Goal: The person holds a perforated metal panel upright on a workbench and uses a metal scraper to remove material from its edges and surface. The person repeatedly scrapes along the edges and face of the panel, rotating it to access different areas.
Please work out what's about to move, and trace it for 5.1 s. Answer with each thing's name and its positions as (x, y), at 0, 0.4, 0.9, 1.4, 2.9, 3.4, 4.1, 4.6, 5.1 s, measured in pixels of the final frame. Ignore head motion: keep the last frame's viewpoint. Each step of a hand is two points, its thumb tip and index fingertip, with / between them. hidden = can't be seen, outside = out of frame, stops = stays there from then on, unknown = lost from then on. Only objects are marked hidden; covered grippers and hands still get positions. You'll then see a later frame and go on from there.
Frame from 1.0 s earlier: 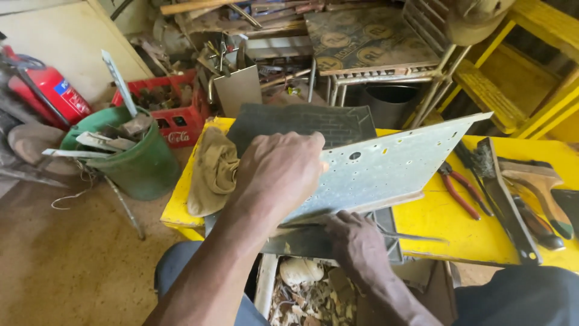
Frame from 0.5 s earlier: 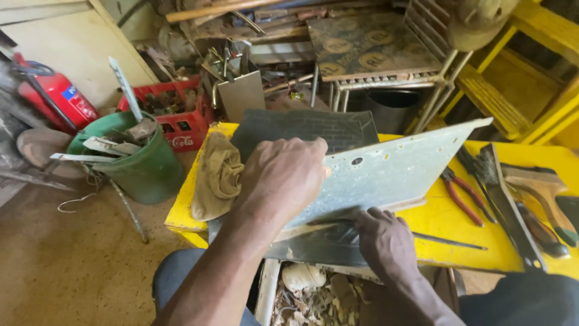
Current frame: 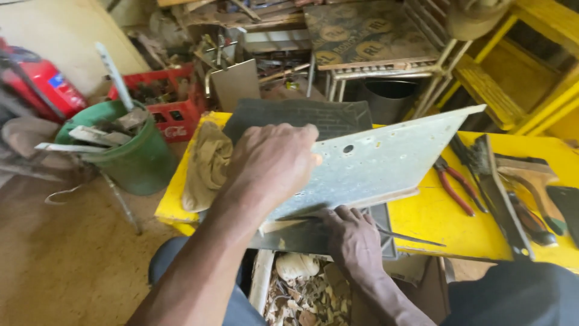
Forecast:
perforated metal panel: (357, 170) (356, 173) (353, 172) (352, 173) (348, 170) (337, 166) (331, 167) (333, 159) (330, 151)
thin metal scraper blade: (382, 232) (385, 223) (400, 211) (375, 217) (363, 250) (461, 211) (452, 221) (448, 222) (440, 224)
left hand: (314, 155)/(302, 162) (310, 159)/(302, 162) (303, 157)/(303, 161) (304, 155)/(303, 164) (338, 149)/(324, 137) (315, 144)/(297, 152) (317, 138)/(313, 132) (321, 134)/(300, 136) (322, 134)/(299, 133)
right hand: (345, 221)/(326, 208) (347, 222)/(327, 214) (351, 216)/(345, 213) (338, 215)/(332, 215) (325, 246)/(315, 248) (405, 201)/(391, 197) (389, 214)/(380, 204) unknown

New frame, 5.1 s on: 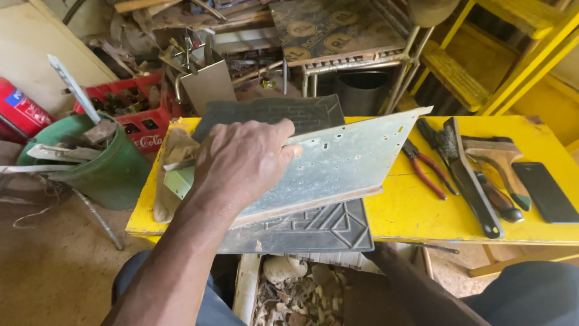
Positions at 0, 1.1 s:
cardboard box of wood scraps: (330, 290) (362, 307)
right hand: outside/(294, 321) (324, 292)/(353, 281)

